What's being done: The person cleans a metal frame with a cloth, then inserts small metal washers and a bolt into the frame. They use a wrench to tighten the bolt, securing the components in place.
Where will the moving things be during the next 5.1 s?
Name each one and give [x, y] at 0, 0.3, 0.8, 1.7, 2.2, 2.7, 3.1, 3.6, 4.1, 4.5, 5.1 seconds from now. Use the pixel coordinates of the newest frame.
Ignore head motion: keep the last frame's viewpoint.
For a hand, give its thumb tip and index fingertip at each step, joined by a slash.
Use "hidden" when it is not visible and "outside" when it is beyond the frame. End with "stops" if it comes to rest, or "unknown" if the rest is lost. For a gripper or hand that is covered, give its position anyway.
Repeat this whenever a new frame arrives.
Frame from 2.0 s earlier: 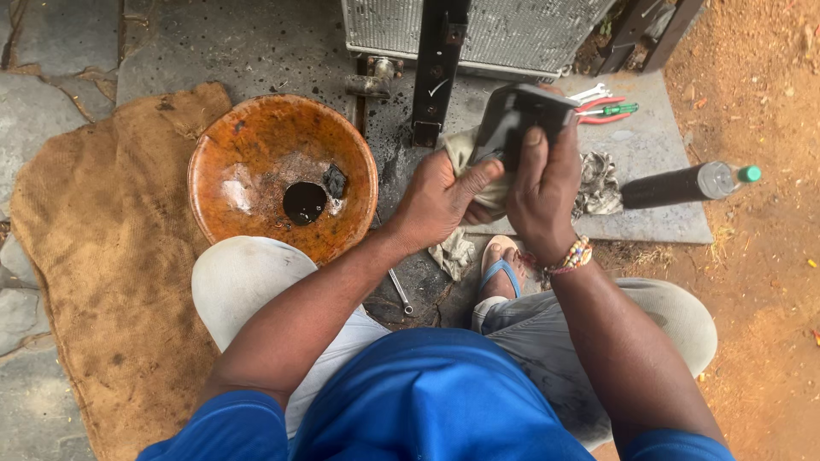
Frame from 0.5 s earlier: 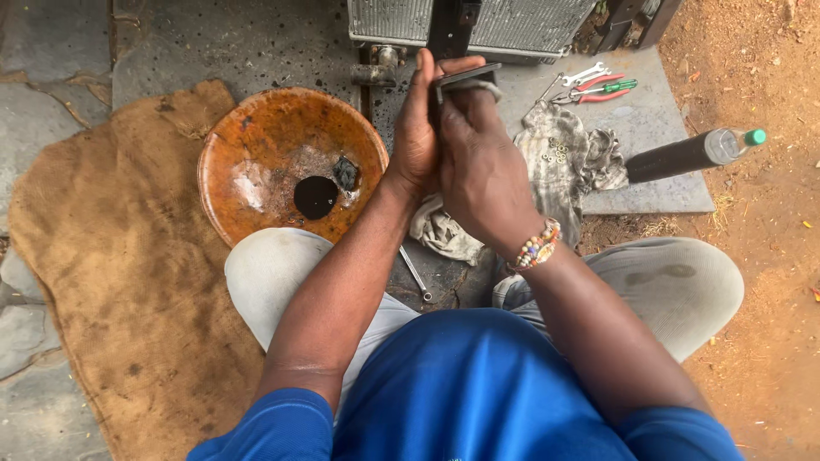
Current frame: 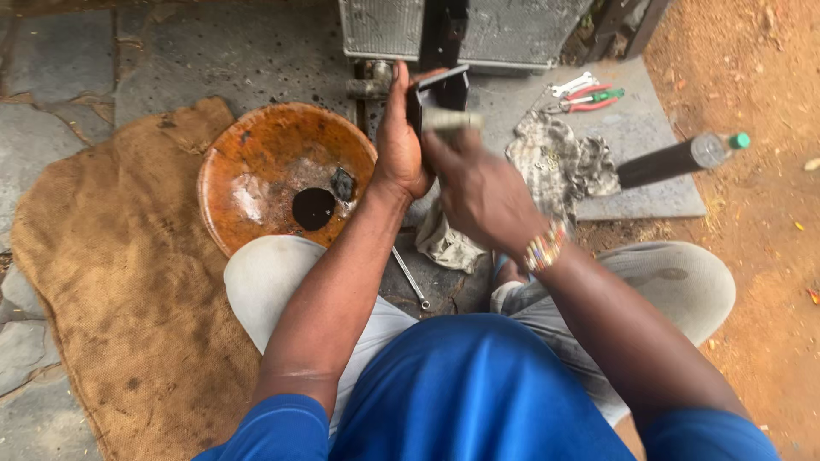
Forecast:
black metal bracket with round hole: [438, 100] [440, 107] [444, 110] [442, 106] [426, 109] [436, 103] [425, 101] [406, 75] [422, 74] [451, 137] [440, 171]
beige wiping cloth: [448, 218] [455, 227] [461, 230] [461, 228] [454, 217] [446, 210] [441, 207] [450, 139] [452, 164] [469, 216] [452, 266]
left hand: [396, 76]/[448, 77] [397, 76]/[445, 75] [401, 79]/[438, 73] [404, 77]/[448, 75] [381, 73]/[437, 68] [388, 65]/[443, 59] [371, 64]/[427, 59] [358, 58]/[403, 38] [368, 34]/[420, 24] [399, 81]/[466, 86] [406, 124]/[458, 123]
right hand: [443, 172]/[415, 119] [461, 154]/[431, 110] [462, 172]/[454, 113] [452, 162]/[437, 131] [468, 201]/[460, 140] [450, 206]/[437, 154] [453, 190]/[429, 152] [462, 155]/[452, 115] [486, 155]/[478, 114] [506, 191]/[496, 162] [473, 214]/[460, 168]

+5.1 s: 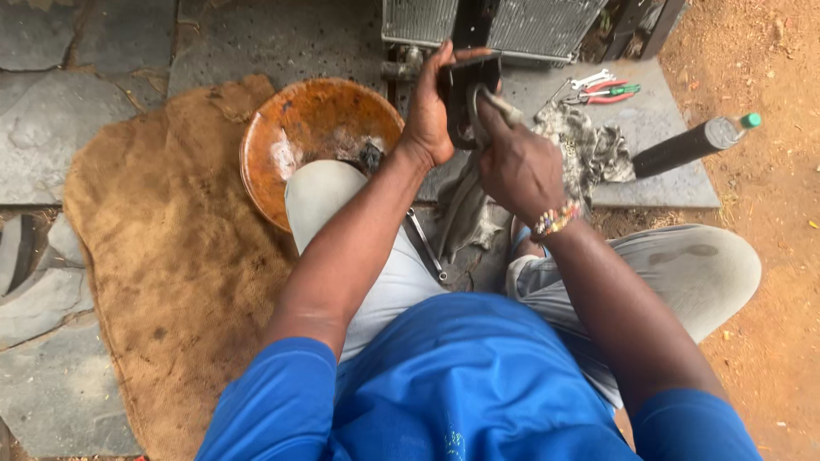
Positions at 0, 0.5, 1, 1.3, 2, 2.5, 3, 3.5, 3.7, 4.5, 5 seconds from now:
black metal bracket with round hole: [466, 95] [458, 67] [478, 48] [482, 30] [465, 11] [461, 31] [449, 31] [456, 43] [454, 54] [462, 44] [461, 27]
beige wiping cloth: [469, 199] [473, 187] [468, 177] [460, 189] [451, 189] [460, 179] [455, 168] [478, 159] [475, 160] [470, 167] [468, 175]
left hand: [439, 40]/[488, 48] [430, 24]/[467, 25] outside outside outside [435, 3]/[472, 6] outside [413, 0]/[467, 8] [402, 13]/[455, 23] [411, 8]/[484, 23] outside/[490, 14]
right hand: [493, 147]/[485, 98] [475, 136]/[476, 73] [497, 98]/[485, 41] [503, 144]/[488, 95] [471, 99]/[473, 31] [473, 108]/[456, 60] [488, 105]/[480, 74] [499, 55]/[496, 26] [509, 43]/[501, 53] [499, 54]/[500, 44] [484, 77]/[486, 66]

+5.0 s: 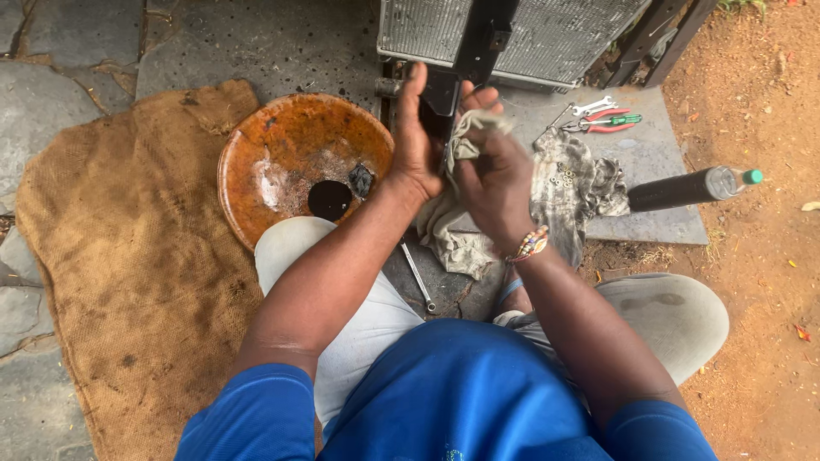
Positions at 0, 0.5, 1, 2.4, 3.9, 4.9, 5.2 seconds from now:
black metal bracket with round hole: [439, 105] [477, 151] [450, 115] [565, 96] [481, 108] [485, 105] [486, 100]
beige wiping cloth: [451, 205] [459, 235] [460, 221] [443, 230] stops
long black metal frame bar: [487, 32] [487, 32] [487, 32] outside [482, 35] [493, 40] [489, 35]
left hand: [412, 74]/[471, 91] [493, 136]/[500, 120] [464, 84]/[455, 83] outside [491, 11]/[500, 1] [493, 43]/[500, 35] [481, 53]/[494, 37]
right hand: [462, 154]/[465, 143] [462, 187]/[448, 189] [493, 161]/[495, 114] [567, 112]/[562, 101] [487, 126]/[479, 111] [484, 117]/[480, 101] [489, 116]/[489, 96]

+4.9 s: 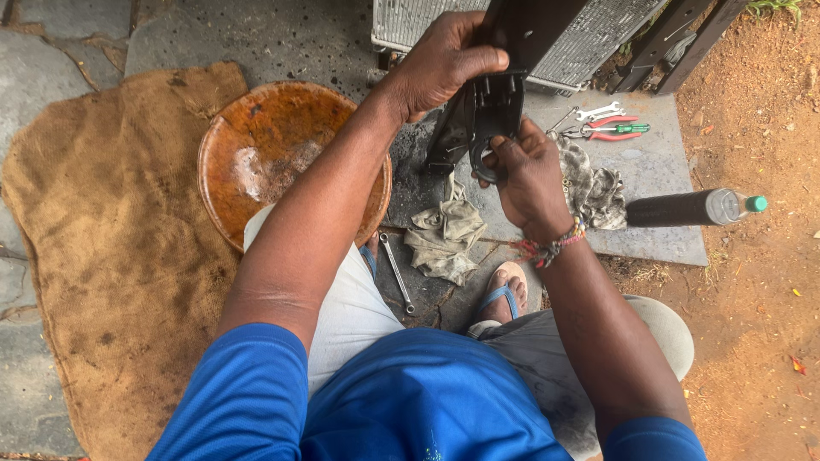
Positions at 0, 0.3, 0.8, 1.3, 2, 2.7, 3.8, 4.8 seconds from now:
black metal bracket with round hole: [495, 124] [497, 119] [500, 113] [496, 114] [506, 118] hidden [526, 125] [522, 118]
left hand: [506, 61]/[515, 51] [494, 69]/[509, 53] [495, 66]/[501, 50] [496, 68]/[505, 39] [490, 80]/[514, 53] unknown
right hand: [494, 136]/[490, 118] [499, 135]/[500, 113] [523, 132]/[512, 126] [524, 150]/[506, 142] [539, 149]/[519, 144] [519, 177]/[513, 179] [567, 188]/[569, 179] [565, 198]/[563, 194]

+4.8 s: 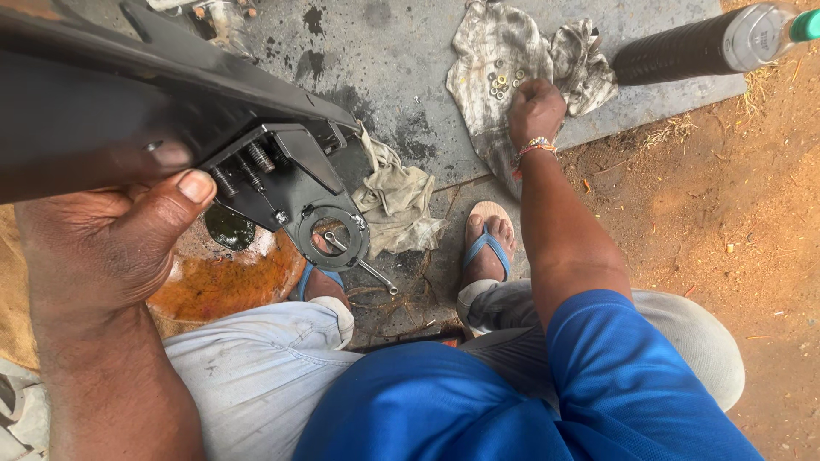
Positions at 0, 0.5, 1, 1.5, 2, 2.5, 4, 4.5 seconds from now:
black metal bracket with round hole: [297, 190] [297, 191] [296, 190] [296, 189] [291, 193] [269, 193] [227, 258] [228, 255]
long black metal frame bar: [179, 102] [172, 102] [173, 101] [172, 103] [166, 106] [134, 94] [118, 180] [114, 171]
small metal washers and nut: [518, 82] [518, 82] [506, 95] [510, 92] [508, 79] [500, 78] [202, 222] [198, 224]
left hand: [204, 189]/[174, 164] [202, 189]/[173, 164] [206, 186]/[177, 164] [203, 188]/[173, 170] [197, 194]/[167, 173] [186, 183]/[155, 165] [144, 225]/[132, 172] [153, 228]/[139, 172]
right hand: [525, 97]/[520, 93] [500, 103]/[499, 100] [511, 105]/[507, 99] [509, 104]/[506, 99] [513, 88]/[511, 74] [503, 70]/[504, 63] [206, 233]/[199, 204] [201, 239]/[200, 208]

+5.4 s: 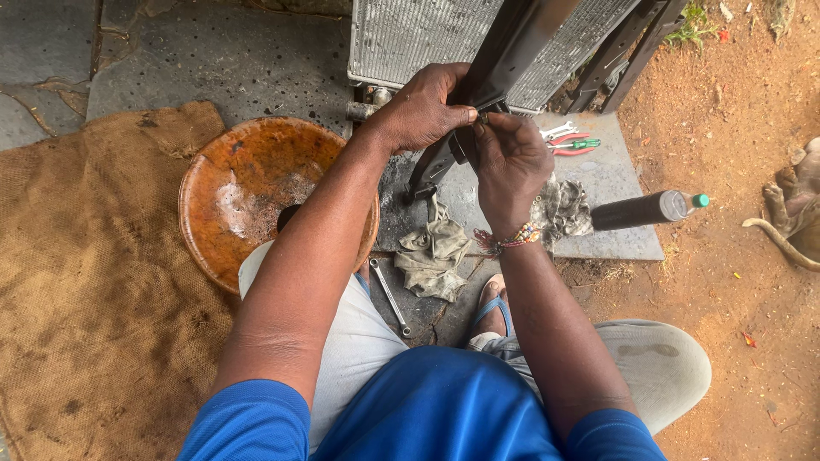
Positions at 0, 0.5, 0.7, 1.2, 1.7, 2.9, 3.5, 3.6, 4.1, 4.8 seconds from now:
right hand: [481, 125]/[489, 120] [493, 130]/[503, 130] [486, 135]/[500, 127] [488, 135]/[495, 125] [489, 133]/[495, 128] [492, 127]/[496, 128] [491, 131]/[498, 126] [492, 131]/[498, 126] [500, 122]/[496, 139] [494, 122]/[497, 142]

